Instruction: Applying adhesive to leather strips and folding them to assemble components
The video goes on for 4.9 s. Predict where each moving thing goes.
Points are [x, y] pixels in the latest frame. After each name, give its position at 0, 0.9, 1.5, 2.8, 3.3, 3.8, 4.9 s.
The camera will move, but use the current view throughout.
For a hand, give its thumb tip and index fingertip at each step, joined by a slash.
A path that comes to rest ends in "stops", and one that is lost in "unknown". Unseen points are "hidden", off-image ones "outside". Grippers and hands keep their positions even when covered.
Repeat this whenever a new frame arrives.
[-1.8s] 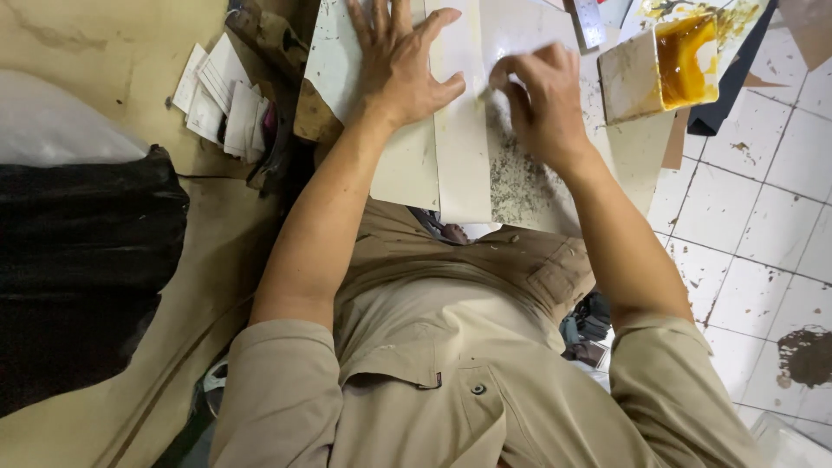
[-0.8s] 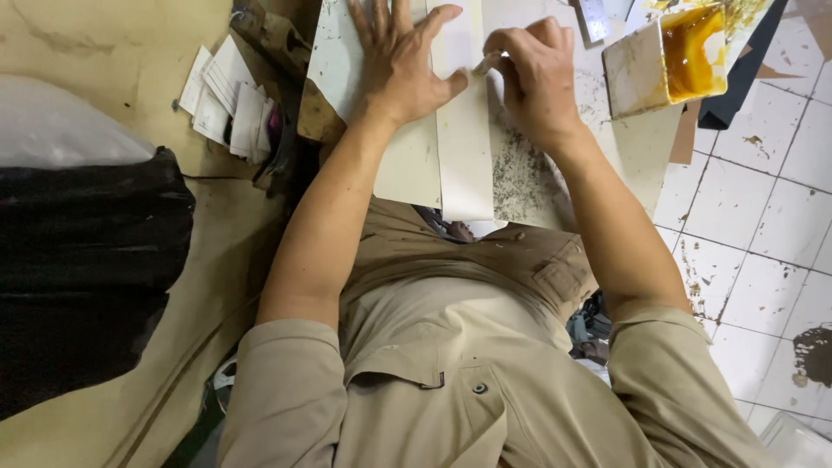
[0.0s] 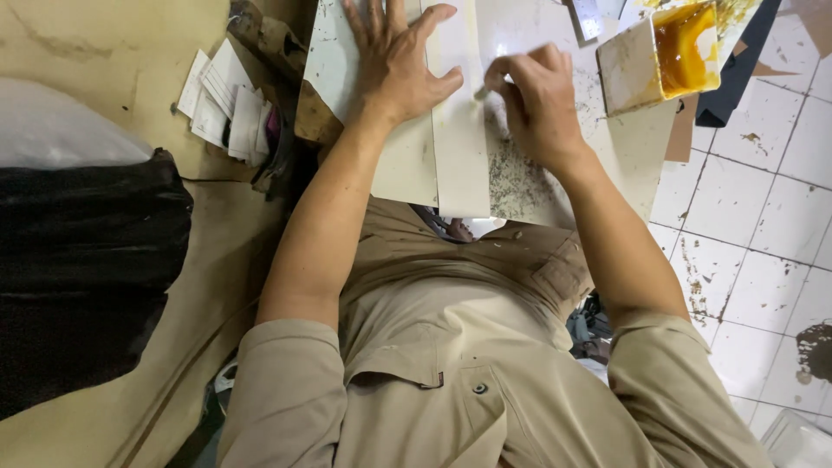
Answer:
small glue brush: [487, 88] [709, 71] [697, 69] [451, 159] [441, 130] [449, 106] [450, 135]
left hand: [458, 70]/[446, 8] [460, 72]/[462, 17] [456, 69]/[454, 18] unknown
right hand: [490, 73]/[489, 82] [744, 58]/[742, 61] [719, 47]/[711, 49] [457, 155]/[456, 157] [448, 120]/[444, 128] [453, 99]/[449, 108] [457, 131]/[451, 142]

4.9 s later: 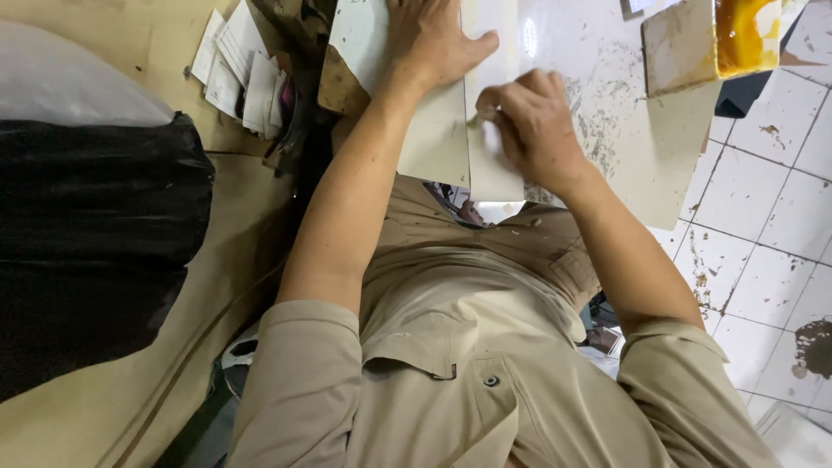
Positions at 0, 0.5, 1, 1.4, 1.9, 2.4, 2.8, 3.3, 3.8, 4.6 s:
small glue brush: [485, 116] [509, 243] [543, 238] [601, 197] [586, 148] [516, 208] [524, 227] [644, 188] [738, 58] [643, 11]
long white leather strip: [493, 73] [497, 74] [512, 62] [534, 53] [566, 9] [514, 23] [515, 49] [509, 43] [504, 60] [504, 60]
left hand: [490, 33]/outside [489, 30]/outside outside outside/[453, 60] outside outside outside outside outside outside
right hand: [493, 112]/[486, 123] [518, 237]/[510, 225] [555, 231]/[551, 217] [626, 185]/[622, 174] [591, 130]/[591, 117] [522, 193]/[512, 186] [529, 217]/[523, 215] [663, 187]/[666, 172] [752, 45]/[748, 45] outside

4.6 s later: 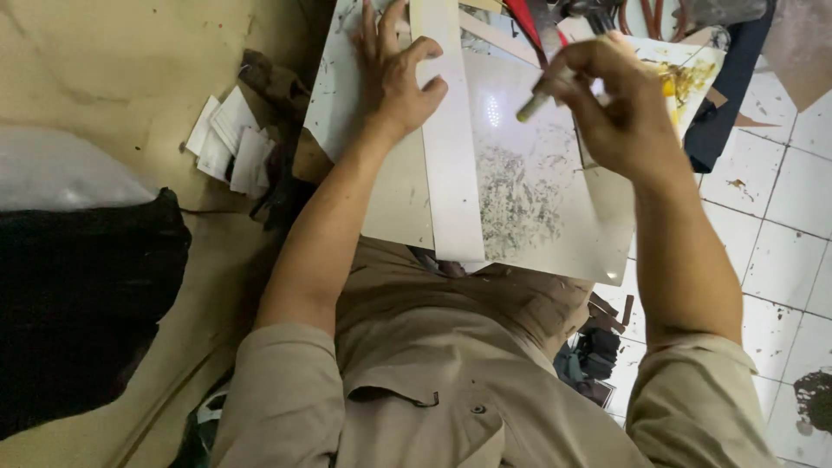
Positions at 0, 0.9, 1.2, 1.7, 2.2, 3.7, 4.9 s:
small glue brush: [537, 101] [473, 164] [463, 69] [465, 72] [476, 120] [477, 118] [590, 138]
right hand: [547, 87]/[551, 78] [490, 147]/[474, 156] [477, 64]/[466, 62] [483, 65]/[471, 64] [495, 106]/[481, 108] [489, 107]/[479, 107] [606, 135]/[596, 129]

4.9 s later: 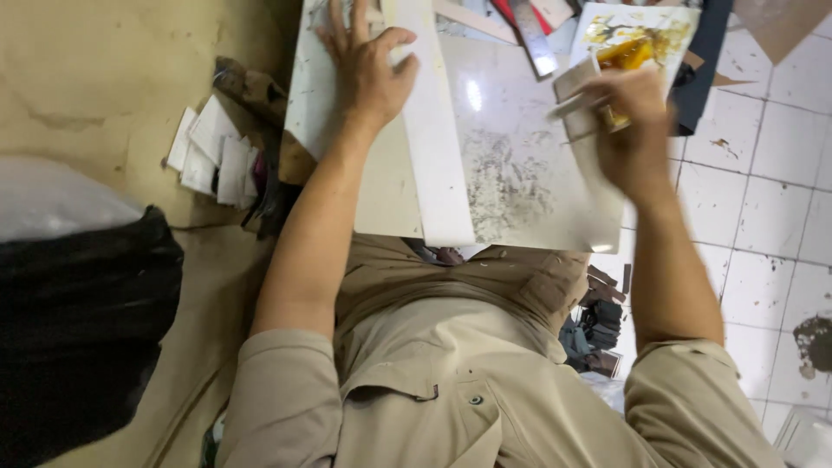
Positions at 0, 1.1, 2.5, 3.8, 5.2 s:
small glue brush: [572, 107] [439, 95] [413, 109] [410, 127] [645, 86]
left hand: [411, 56]/[414, 47] [399, 50]/[376, 5] [401, 52]/[372, 12] [398, 45]/[371, 7] [419, 97]/[416, 66]
right hand: [588, 101]/[577, 96] [452, 79]/[450, 71] [426, 97]/[414, 106] [413, 121]/[408, 128] [650, 77]/[643, 77]

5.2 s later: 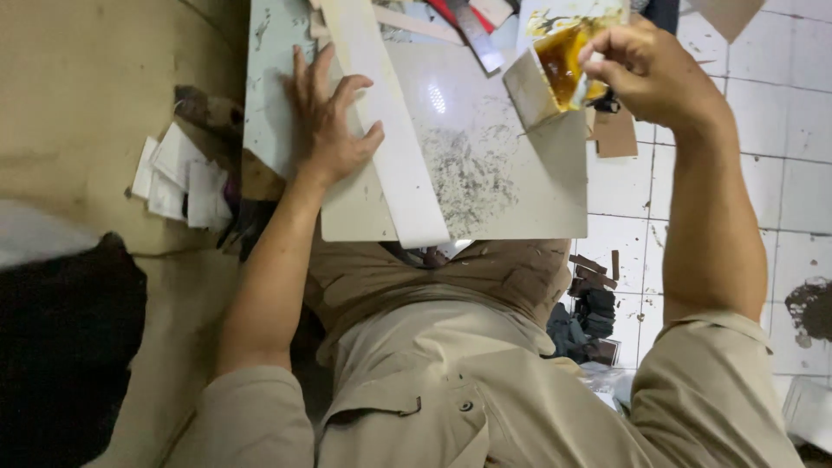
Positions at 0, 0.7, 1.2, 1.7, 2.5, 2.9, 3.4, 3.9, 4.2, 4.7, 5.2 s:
small glue brush: [584, 82] [394, 106] [419, 150] [425, 192] [413, 170] [413, 179] [441, 242] [429, 276] [452, 245] [421, 208] [516, 163]
long white leather strip: [387, 124] [387, 124] [387, 124] [387, 124] [387, 124] [387, 124] [387, 124] [376, 139] [376, 140] [378, 108] [386, 124]
left hand: [377, 120]/[368, 92] [377, 133]/[358, 107] [373, 128]/[354, 104] [376, 132]/[355, 104] [374, 125]/[356, 98] [373, 126]/[353, 99] [371, 126]/[353, 99] [337, 123]/[309, 101] [352, 172]/[392, 204] outside [340, 27]/outside
right hand: [586, 72]/[580, 73] [403, 101]/[393, 96] [430, 134]/[419, 145] [430, 170]/[422, 181] [411, 174]/[408, 166] [415, 179]/[409, 176] [448, 232]/[437, 220] [434, 270]/[428, 269] [457, 233]/[455, 227] [425, 199]/[418, 196] [539, 158]/[534, 142]

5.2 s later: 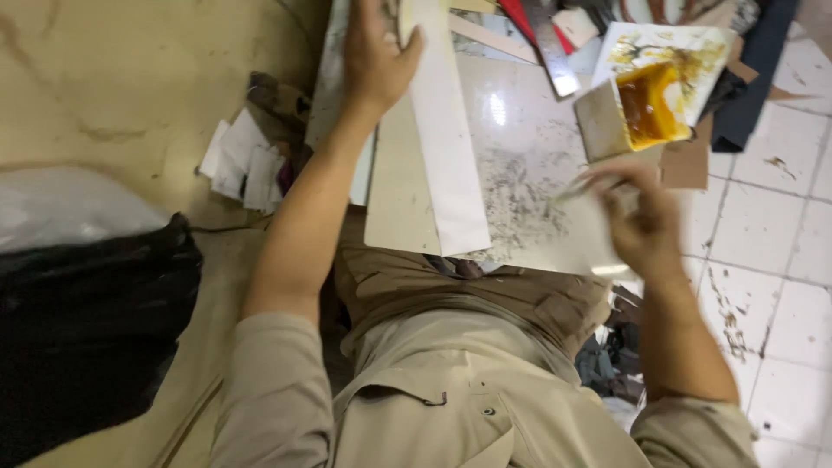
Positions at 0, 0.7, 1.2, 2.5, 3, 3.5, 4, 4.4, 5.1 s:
small glue brush: [575, 191] [659, 118] [527, 113] [404, 93] [412, 122] [652, 120] [649, 111] [618, 141] [449, 120]
left hand: [415, 30]/outside [421, 62]/[388, 5] [408, 52]/[371, 7] [409, 63]/[382, 33] [402, 60]/[387, 47] [390, 46]/[357, 11] [428, 83]/[410, 22] [426, 118]/[422, 90] [426, 136]/[415, 106]
right hand: [600, 189]/[599, 173] [673, 104]/[665, 103] [535, 100]/[533, 90] [415, 82]/[409, 88] [421, 116]/[413, 125] [671, 113]/[671, 105] [655, 96]/[653, 99] [624, 124]/[614, 119] [462, 109]/[454, 114]

